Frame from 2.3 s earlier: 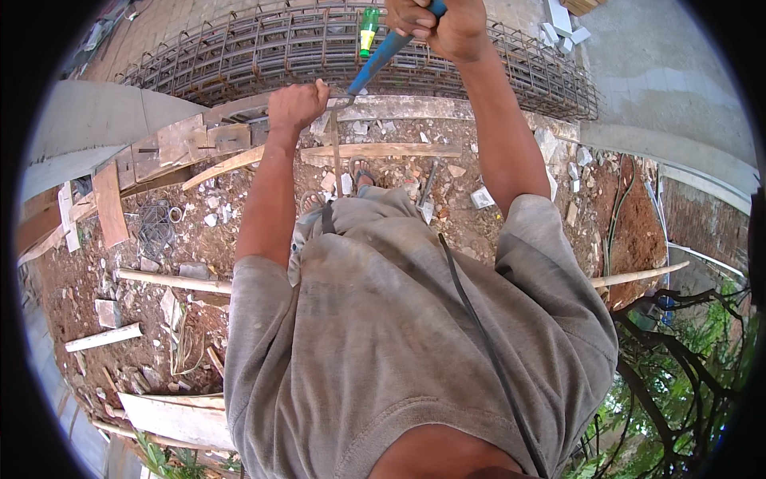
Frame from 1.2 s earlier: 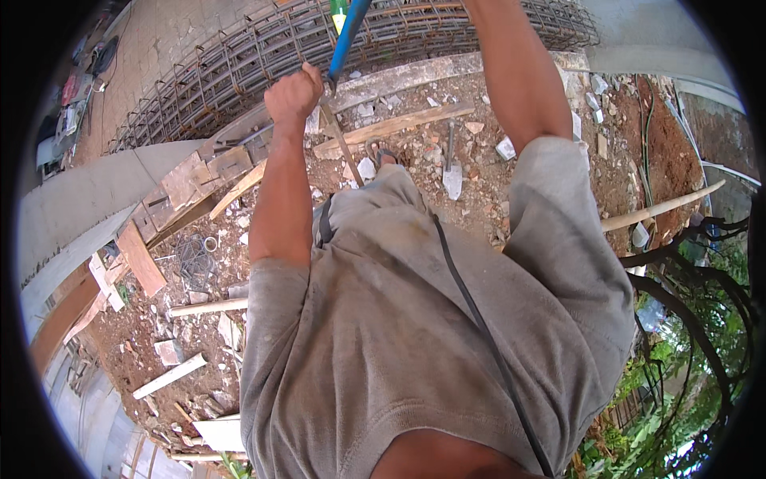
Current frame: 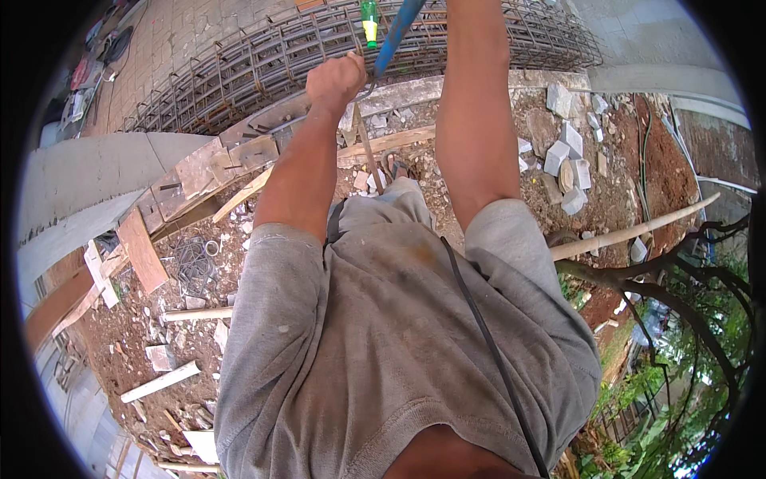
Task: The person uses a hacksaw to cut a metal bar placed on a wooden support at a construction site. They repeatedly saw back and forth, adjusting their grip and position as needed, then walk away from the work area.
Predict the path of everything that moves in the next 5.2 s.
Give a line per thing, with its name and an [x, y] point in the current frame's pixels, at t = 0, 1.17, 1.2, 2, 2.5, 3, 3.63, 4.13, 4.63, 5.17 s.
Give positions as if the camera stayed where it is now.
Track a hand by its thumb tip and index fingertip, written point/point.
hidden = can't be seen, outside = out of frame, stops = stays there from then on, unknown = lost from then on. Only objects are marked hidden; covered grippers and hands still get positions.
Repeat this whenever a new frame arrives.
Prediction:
blue rebar bending tool: [401, 24] [381, 38] [383, 36] [384, 34] [385, 33] [376, 48] hidden hidden [352, 29] [403, 0]
rectangular bent steel rebar stirrup: [357, 91] [308, 112] [309, 111] [321, 105] [316, 103] [319, 101] [315, 105] [317, 97] stops
left hand: [354, 55]/[347, 76] [282, 90]/[278, 109] [278, 92]/[273, 112] [273, 94]/[269, 112] [273, 88]/[272, 103] [281, 74]/[276, 91] [290, 81]/[279, 94] [281, 68]/[277, 89] [281, 74]/[279, 94] [278, 75]/[275, 93]

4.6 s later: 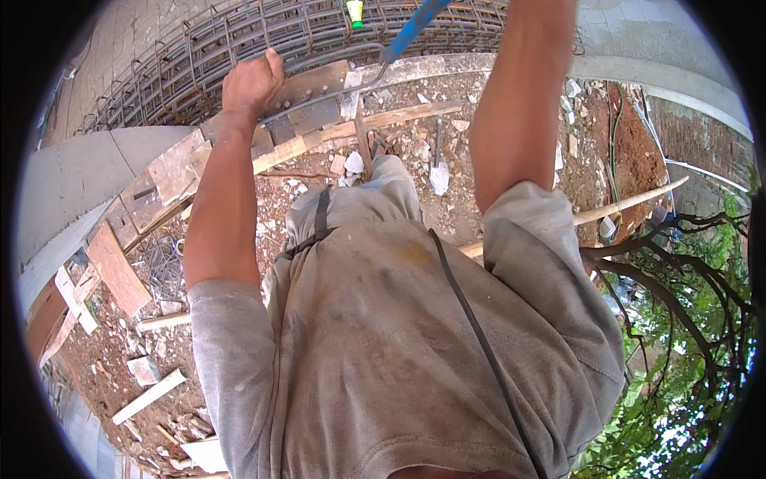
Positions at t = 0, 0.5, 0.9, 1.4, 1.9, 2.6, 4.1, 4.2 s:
blue rebar bending tool: [421, 18] [500, 8] [468, 3] outside [494, 34] [468, 77] [436, 116] [445, 106]
rectangular bent steel rebar stirrup: [318, 81] [318, 82] [317, 87] [346, 74] [359, 74] [334, 91] [354, 109] [352, 105]
left hand: [278, 54]/[270, 77] [275, 55]/[266, 76] [275, 76]/[267, 93] [341, 47]/[328, 71] [352, 57]/[340, 83] [393, 56]/[374, 54] [364, 136]/[320, 101] [358, 139]/[308, 95]

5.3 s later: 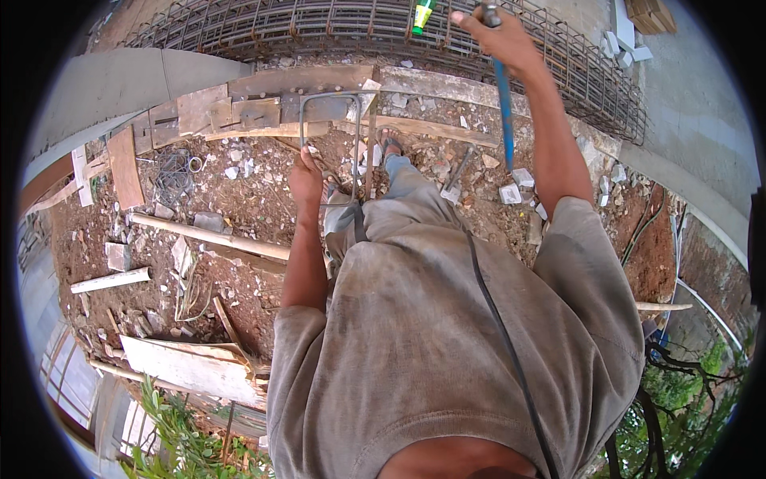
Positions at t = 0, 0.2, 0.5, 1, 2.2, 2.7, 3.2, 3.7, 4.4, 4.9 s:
blue rebar bending tool: [504, 93] [505, 101] [478, 87] [428, 83] [431, 136] [436, 120] [424, 138] [426, 138] stops
rectangular bent steel rebar stirrup: [332, 144] [335, 142] [333, 146] [345, 149] [305, 116] stops
left hand: [306, 148]/[311, 158] [306, 145]/[311, 156] [306, 146]/[310, 158] [323, 139]/[319, 152] [297, 149]/[287, 94] [292, 150]/[282, 92] [291, 148]/[278, 91] stops
right hand: [459, 27]/[474, 43] [473, 89]/[489, 98] [457, 95]/[474, 92] [406, 104]/[422, 100] [410, 139]/[423, 139] [421, 129]/[436, 121] [412, 145]/[428, 143] [445, 164]/[467, 177] [437, 172]/[461, 187] [444, 170]/[467, 182]

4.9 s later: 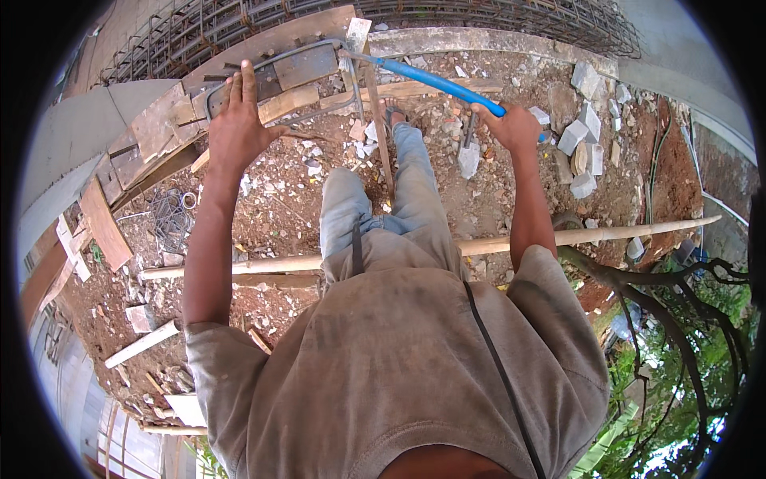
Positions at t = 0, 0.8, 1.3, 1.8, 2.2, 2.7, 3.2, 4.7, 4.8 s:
blue rebar bending tool: [443, 85] [441, 79] [443, 81] [432, 68] [335, 39] outside outside outside [431, 4]
rectangular bent steel rebar stirrup: [285, 81] [285, 76] [286, 75] [283, 79] [281, 84] [273, 66] [318, 112] [326, 106] [327, 103]
left hand: [283, 125]/[245, 61] [283, 121]/[244, 59] [279, 121]/[241, 59] [280, 125]/[254, 62] [283, 134]/[264, 55] [309, 108]/[207, 58] [305, 120]/[272, 128] [367, 107]/[279, 100] [368, 107]/[280, 100]
right hand: [471, 111]/[498, 121] [466, 109]/[494, 120] [467, 108]/[494, 119] [466, 113]/[481, 116] [349, 113]/[368, 122] [344, 110]/[348, 100] [367, 41]/[383, 37] [434, 26]/[454, 31] [477, 25]/[494, 26]

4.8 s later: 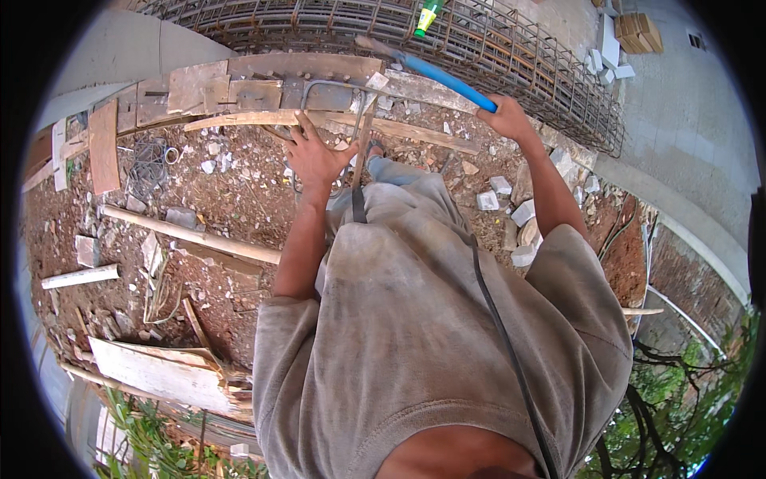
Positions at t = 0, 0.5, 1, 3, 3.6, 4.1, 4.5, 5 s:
blue rebar bending tool: [440, 78] [435, 51] [427, 54] [436, 64] [449, 88] [455, 97] stops
right hand: [467, 107]/[481, 109] [459, 46]/[485, 31] [446, 48]/[463, 34] [468, 50]/[486, 34] [484, 90]/[511, 81] [482, 122]/[508, 124] [475, 130]/[502, 139] [481, 124]/[512, 123]

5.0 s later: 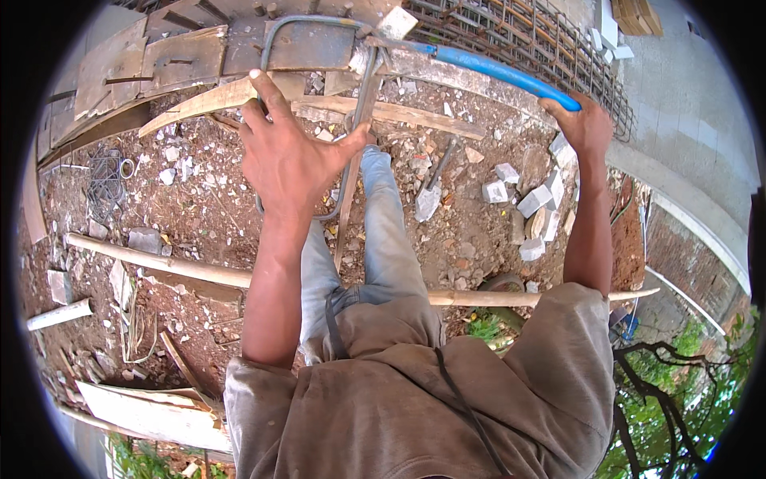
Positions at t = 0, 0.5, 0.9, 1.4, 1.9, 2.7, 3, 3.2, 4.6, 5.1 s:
blue rebar bending tool: [491, 68] [490, 53] [472, 64] [479, 72] [465, 99] [473, 101] [463, 112] [462, 122] [475, 122] [463, 134]
right hand: [535, 103]/[565, 104] [539, 87]/[565, 88] [515, 96]/[538, 98] [522, 113]/[547, 127] [489, 152]/[520, 173] [532, 162]/[550, 169] [538, 178]/[540, 198] [525, 184]/[532, 204] [522, 190]/[535, 204] [498, 204]/[512, 220]

